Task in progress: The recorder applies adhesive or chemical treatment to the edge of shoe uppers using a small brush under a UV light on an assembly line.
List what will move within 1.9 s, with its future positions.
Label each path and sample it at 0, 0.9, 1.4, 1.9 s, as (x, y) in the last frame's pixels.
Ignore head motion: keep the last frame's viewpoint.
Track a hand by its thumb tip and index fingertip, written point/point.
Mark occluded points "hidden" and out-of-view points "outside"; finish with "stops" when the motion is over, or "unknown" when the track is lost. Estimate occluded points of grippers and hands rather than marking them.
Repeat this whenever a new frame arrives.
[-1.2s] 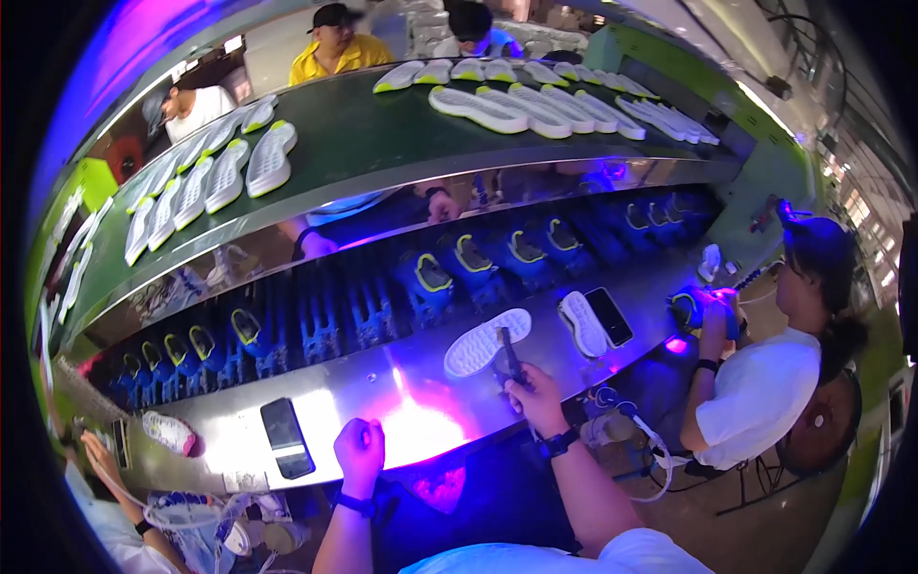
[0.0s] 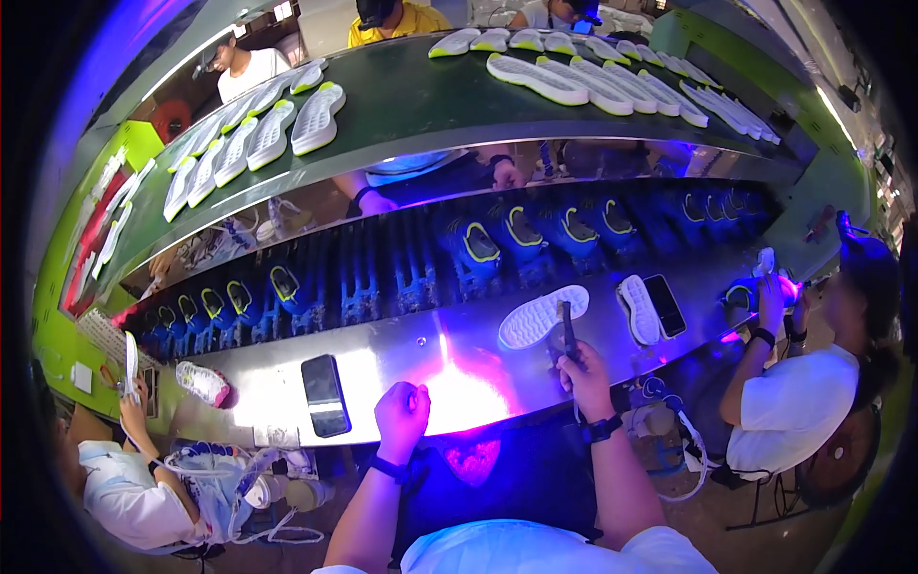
small dark adhesive brush: (569, 337) (578, 337) (586, 332) (591, 331)
left hand: (422, 387)/(415, 397) (432, 385)/(426, 396) (439, 387)/(433, 393) (444, 386)/(438, 392)
right hand: (561, 358)/(561, 346) (574, 357)/(572, 341) (585, 350)/(579, 338) (591, 348)/(585, 338)

